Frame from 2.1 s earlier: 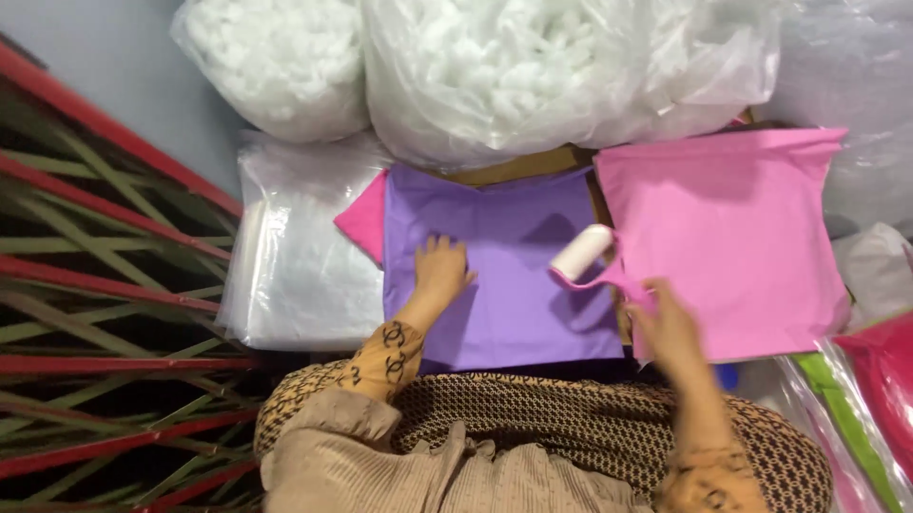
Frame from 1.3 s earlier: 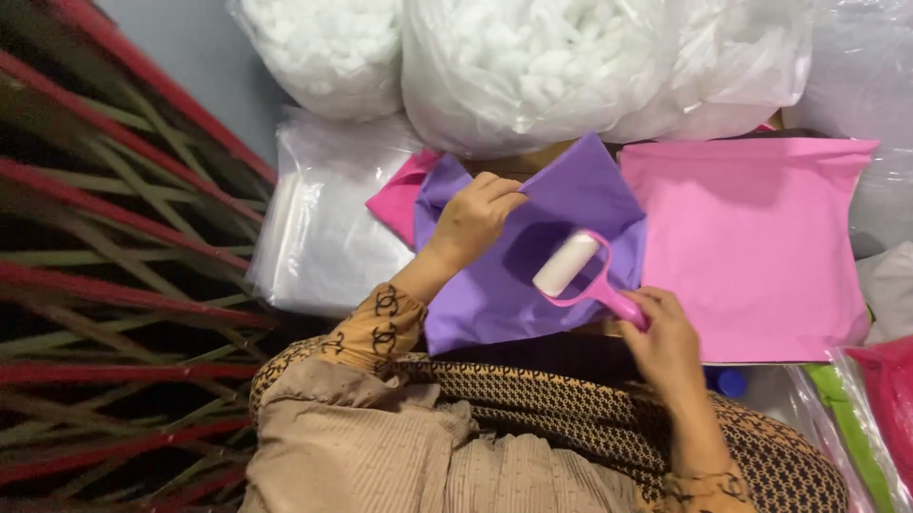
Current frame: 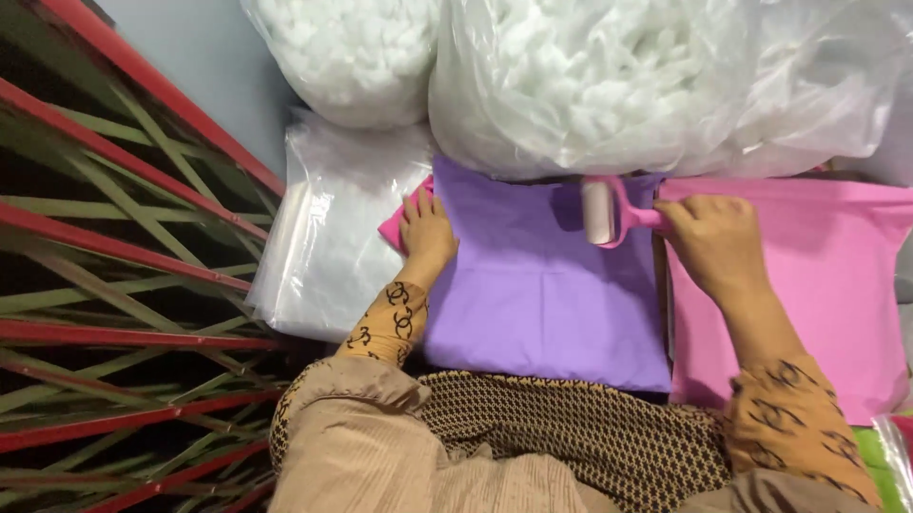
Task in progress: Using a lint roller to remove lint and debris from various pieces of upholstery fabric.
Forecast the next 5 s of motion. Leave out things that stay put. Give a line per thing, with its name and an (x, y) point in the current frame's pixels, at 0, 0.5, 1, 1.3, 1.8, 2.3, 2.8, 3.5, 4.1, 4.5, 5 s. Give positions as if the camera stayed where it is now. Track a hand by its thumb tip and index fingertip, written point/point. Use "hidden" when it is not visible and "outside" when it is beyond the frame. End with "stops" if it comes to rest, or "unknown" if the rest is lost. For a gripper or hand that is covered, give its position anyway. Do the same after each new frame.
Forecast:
pink lint roller: (619, 214) (593, 272) (541, 282) (638, 289) (659, 322) (667, 348) (648, 352) (634, 324) (584, 267) (667, 253) (609, 231)
purple fabric cover: (548, 279) (526, 269) stops
left hand: (456, 242)/(439, 202) (477, 315)/(475, 250) (460, 301)/(460, 243) (463, 328)/(458, 274) (477, 351)/(469, 290) (473, 354)/(469, 288) (475, 357)/(476, 290) (485, 348)/(481, 283) (482, 322)/(477, 255) (477, 330)/(477, 264) (477, 336)/(478, 268)
right hand: (664, 227)/(658, 211) (631, 287)/(622, 267) (581, 294)/(571, 271) (665, 307)/(659, 286) (680, 335)/(675, 310) (697, 361)/(690, 336) (686, 369)/(673, 344) (669, 345)/(662, 316) (618, 283)/(611, 259) (686, 263)/(680, 239) (637, 241)/(633, 225)

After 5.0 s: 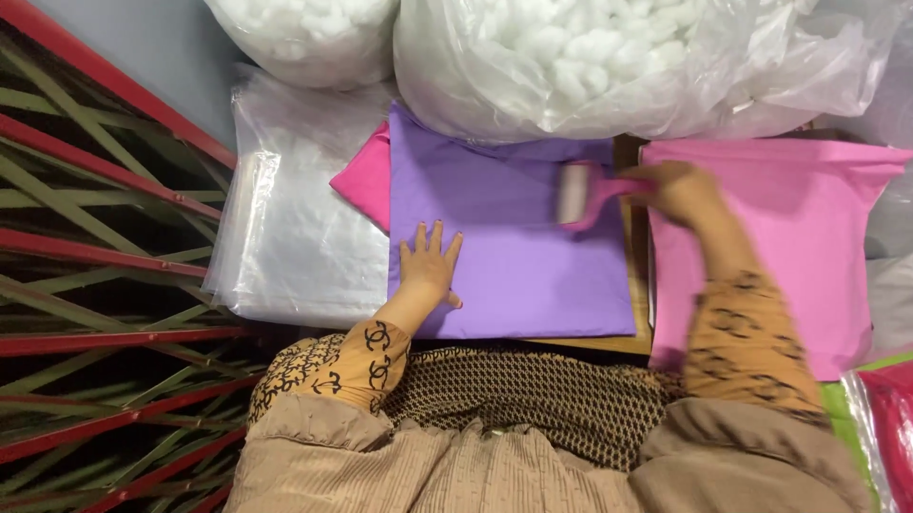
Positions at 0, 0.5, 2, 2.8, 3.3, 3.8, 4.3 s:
pink lint roller: (593, 192) (572, 262) (612, 284) (604, 290) (852, 313) (612, 166) (591, 207)
purple fabric cover: (509, 237) (509, 237) (509, 237) (566, 288) (593, 440) (526, 248) (514, 236)
left hand: (459, 306)/(458, 235) (463, 320)/(466, 242) (515, 244)/(515, 204) (532, 196)/(545, 193) (288, 232)/(258, 222) (399, 166)/(411, 134) (445, 247)/(438, 199)
right hand: (623, 202)/(618, 185) (608, 275)/(599, 252) (628, 326)/(629, 319) (631, 344)/(637, 312) outside (669, 179)/(658, 168) (626, 223)/(621, 195)

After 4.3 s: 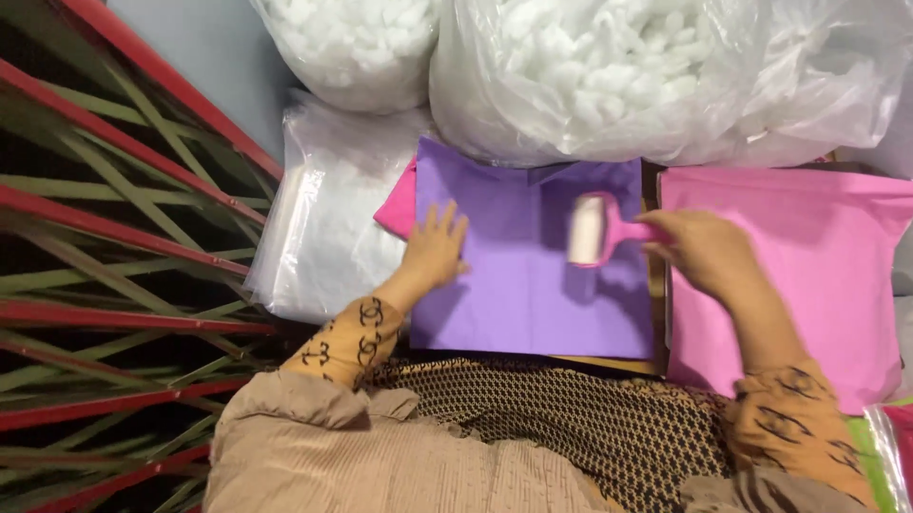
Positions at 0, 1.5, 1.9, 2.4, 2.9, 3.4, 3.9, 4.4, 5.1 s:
pink lint roller: (608, 231) (633, 322) (524, 332) (559, 325) (575, 317) (567, 306) (596, 265) (648, 247) (555, 261)
left hand: (464, 264)/(460, 218) (481, 333)/(475, 269) (480, 335)/(472, 275) (497, 321)/(485, 266) (504, 333)/(503, 271) (494, 344)/(501, 288) (490, 296)/(489, 245) (472, 288)/(466, 232) (502, 317)/(497, 255)
right hand: (642, 248)/(638, 220) (660, 337)/(657, 313) (562, 344)/(553, 322) (607, 343)/(597, 320) (620, 340)/(613, 317) (612, 322)/(605, 299) (630, 285)/(626, 262) (675, 256)/(670, 233) (594, 268)/(586, 245)

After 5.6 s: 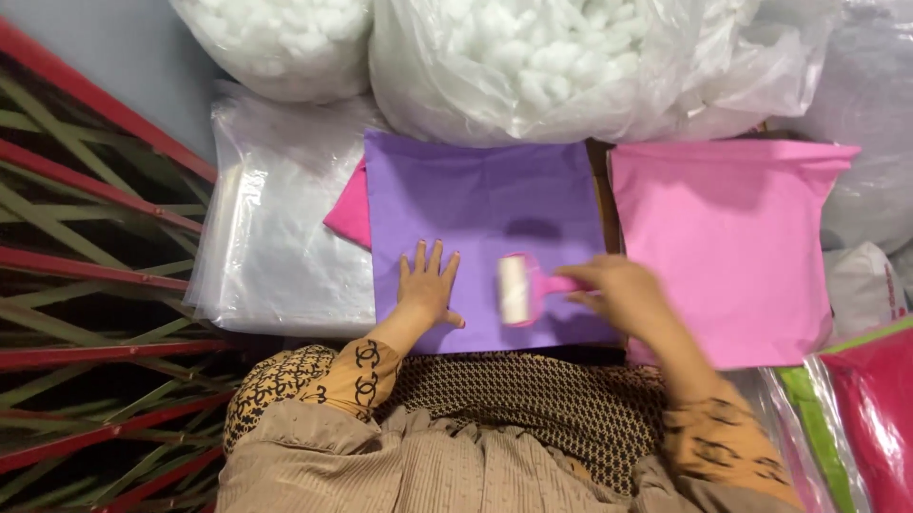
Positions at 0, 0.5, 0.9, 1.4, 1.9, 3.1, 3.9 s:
pink lint roller: (534, 286) (556, 300) (632, 281) (614, 231) (569, 192) (556, 221) (618, 251)
purple fabric cover: (488, 245) (488, 245) (488, 245) (488, 245) (488, 245) (518, 282) (510, 345)
left hand: (464, 324)/(454, 256) (478, 327)/(458, 252) (469, 342)/(462, 257) (462, 301)/(447, 261) (443, 284)/(428, 228) (439, 289)/(448, 291) (472, 262)/(479, 249)
right hand: (576, 296)/(566, 274) (597, 312)/(591, 289) (656, 293)/(652, 272) (632, 237)/(626, 218) (598, 191)/(593, 177) (588, 203)/(554, 163) (661, 267)/(671, 263)

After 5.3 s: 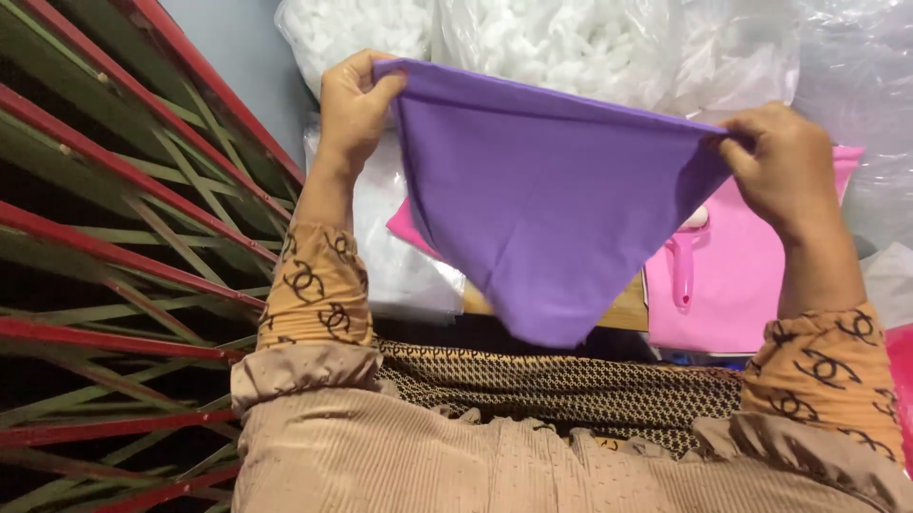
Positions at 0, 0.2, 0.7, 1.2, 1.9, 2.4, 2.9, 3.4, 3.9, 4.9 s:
pink lint roller: (683, 251) (683, 251) (683, 251) (674, 229) (493, 213) (533, 226) (587, 243) (604, 282) (627, 303) (520, 246)
purple fabric cover: (549, 192) (570, 134) (534, 227) (524, 230) stops
left hand: (400, 74)/(408, 73) (366, 88)/(385, 84) (442, 283)/(442, 286) (464, 263)/(454, 260) (465, 293)/(463, 241) (478, 293)/(473, 241) (481, 291)/(470, 233) (483, 292)/(476, 238) (479, 308)/(476, 249) (468, 290)/(462, 236)
right hand: (730, 145)/(715, 136) (780, 156)/(768, 145) (640, 295)/(632, 292) (667, 265)/(693, 256) (521, 225)/(516, 209) (565, 243)/(558, 226) (609, 264)/(610, 245) (628, 298)/(625, 283) (654, 324)/(652, 304) (548, 262)/(547, 242)

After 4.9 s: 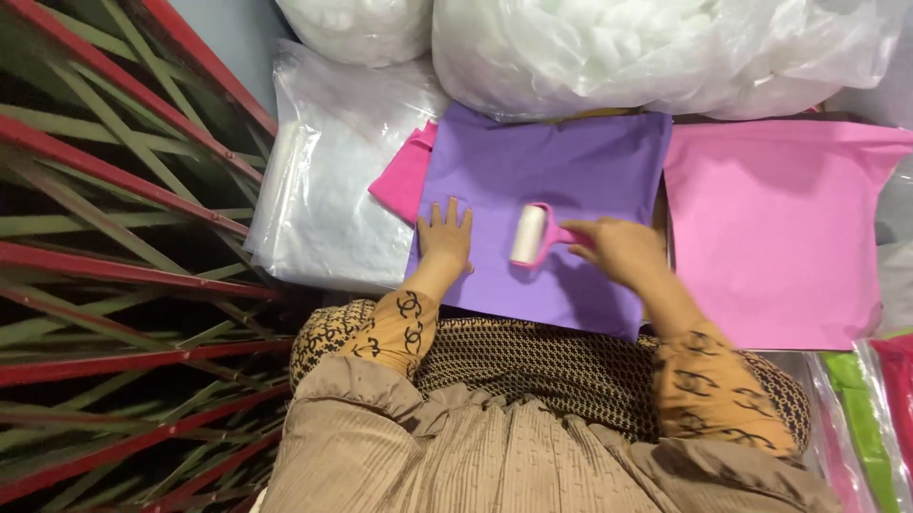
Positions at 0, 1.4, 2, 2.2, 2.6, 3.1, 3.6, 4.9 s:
pink lint roller: (546, 235) (569, 228) (551, 203) (626, 213) (538, 160) (568, 142) (598, 186) (633, 151)
purple fabric cover: (539, 221) (537, 221) (537, 228) (537, 228) (537, 228) (537, 228) (523, 219) (548, 255)
left hand: (472, 271)/(468, 209) (494, 255)/(491, 232) (487, 233)/(474, 186) (479, 237)/(457, 188) (496, 182)/(484, 149) (503, 180)/(485, 148) (508, 191)/(488, 159) (515, 244)/(523, 232)
right hand: (572, 250)/(570, 225) (599, 256)/(592, 246) (581, 216)/(577, 196) (648, 219)/(643, 205) (570, 171)/(560, 147) (606, 148)/(597, 128) (629, 206)/(624, 181) (649, 199)/(664, 187)

